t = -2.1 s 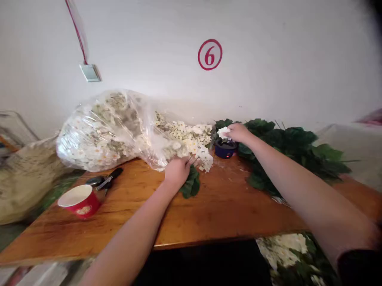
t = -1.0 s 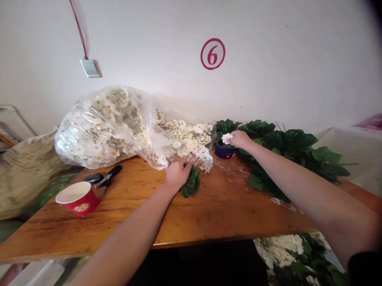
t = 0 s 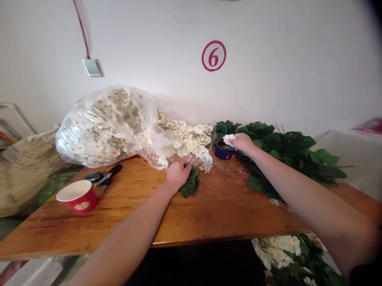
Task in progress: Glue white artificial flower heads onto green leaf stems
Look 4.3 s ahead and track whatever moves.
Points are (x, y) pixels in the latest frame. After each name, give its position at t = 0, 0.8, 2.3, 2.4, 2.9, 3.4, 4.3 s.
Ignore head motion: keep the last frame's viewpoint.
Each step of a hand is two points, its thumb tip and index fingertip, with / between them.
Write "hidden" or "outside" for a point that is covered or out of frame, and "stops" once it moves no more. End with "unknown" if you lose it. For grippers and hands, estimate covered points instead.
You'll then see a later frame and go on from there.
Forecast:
white artificial flower head: (229, 140) (214, 154) (213, 156) (213, 156) (214, 156) (214, 156) (208, 155)
left hand: (192, 162)/(187, 171) (197, 168)/(193, 174) (198, 168)/(194, 175) (198, 168)/(194, 176) (198, 168)/(194, 176) (198, 168)/(194, 175) (200, 171)/(196, 178)
right hand: (229, 142)/(232, 145) (214, 155)/(219, 159) (212, 157)/(216, 160) (212, 157)/(215, 160) (213, 157)/(216, 160) (213, 157)/(216, 160) (213, 169)/(208, 169)

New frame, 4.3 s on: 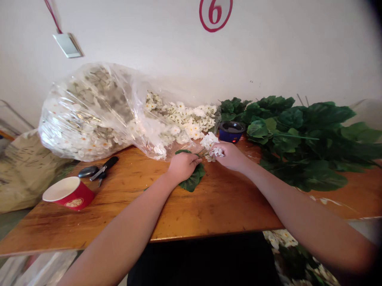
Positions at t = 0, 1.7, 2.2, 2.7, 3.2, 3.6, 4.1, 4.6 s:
green leaf stem with white flowers: (195, 168) (195, 161) (198, 160) (200, 160) (199, 161) (201, 161) (202, 162) (202, 165)
left hand: (200, 159)/(196, 167) (192, 148)/(190, 148) (194, 154)/(191, 145) (202, 160)/(198, 144) (195, 156)/(197, 144) (202, 154)/(200, 150) (201, 157)/(201, 158) (200, 161)/(202, 165)
right hand: (215, 156)/(210, 156) (201, 163)/(197, 149) (203, 150)/(202, 153) (205, 150)/(206, 153) (205, 150)/(206, 155) (207, 148)/(207, 153) (205, 150)/(205, 153) (205, 154)/(206, 159)

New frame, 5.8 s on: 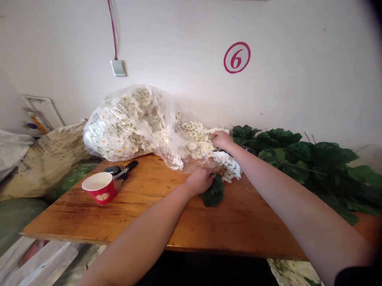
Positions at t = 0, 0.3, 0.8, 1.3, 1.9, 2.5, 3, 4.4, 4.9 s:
white artificial flower head: hidden hidden (210, 133) (211, 152) (206, 160) (207, 168) (228, 146) (250, 142) (251, 146)
left hand: (214, 176)/(215, 180) (214, 177)/(214, 180) (213, 177)/(213, 180) (213, 174)/(212, 171) (208, 165)/(211, 161) (206, 169)/(207, 168) (213, 171)/(209, 175) (214, 174)/(209, 177) (214, 176)/(211, 176)
right hand: (215, 142)/(210, 137) (216, 149)/(211, 140) (217, 138)/(213, 135) (213, 159)/(220, 161) (209, 168)/(211, 163) (207, 172)/(202, 164) (229, 146)/(229, 148) (249, 142)/(252, 143) (250, 144)/(253, 147)

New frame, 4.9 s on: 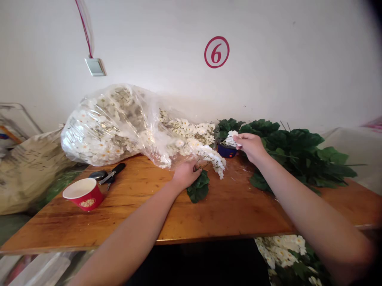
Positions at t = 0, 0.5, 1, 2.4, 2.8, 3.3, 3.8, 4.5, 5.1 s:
white artificial flower head: (232, 139) (217, 156) (215, 156) (214, 156) (214, 155) (214, 155) (214, 155) (211, 153) (209, 154)
right hand: (231, 137)/(234, 140) (217, 159)/(219, 160) (215, 160)/(218, 162) (214, 160)/(217, 162) (215, 159)/(218, 161) (215, 159)/(218, 161) (215, 161)/(218, 163) (211, 170)/(212, 169) (211, 172)/(211, 172)

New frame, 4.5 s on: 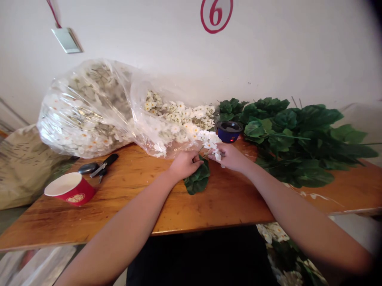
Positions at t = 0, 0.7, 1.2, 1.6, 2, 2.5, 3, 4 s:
green leaf stem with white flowers: (199, 168) (200, 168) (189, 151) (203, 147) (206, 144) (205, 143) (204, 144) (200, 151)
left hand: (202, 162)/(197, 165) (203, 164)/(197, 166) (193, 141)/(187, 143) (197, 145)/(198, 142) (183, 139)/(182, 142) (205, 154)/(208, 148) (204, 155)/(209, 146) (195, 149)/(195, 155)
right hand: (209, 157)/(210, 156) (209, 159)/(209, 160) (217, 143)/(213, 151) (206, 148)/(207, 153) (210, 143)/(218, 151) (207, 146)/(208, 149) (204, 149)/(206, 152) (199, 154)/(204, 158)

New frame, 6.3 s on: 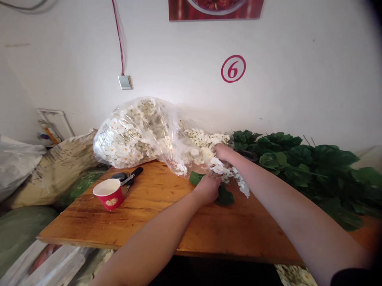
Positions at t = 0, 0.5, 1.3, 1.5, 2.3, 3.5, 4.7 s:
white artificial flower head: (211, 149) (222, 151) (218, 165) (221, 171) (247, 144) (251, 147) (233, 171)
left hand: (216, 188)/(220, 186) (220, 180)/(220, 183) (216, 175)/(219, 177) (214, 179)/(217, 180) (219, 179)/(216, 184) (217, 180)/(214, 184) (214, 181)/(212, 183)
right hand: (216, 155)/(215, 155) (223, 156)/(219, 158) (218, 176)/(219, 155) (221, 182)/(216, 164) (244, 146)/(247, 146) (249, 147)/(252, 148) (232, 172)/(236, 175)

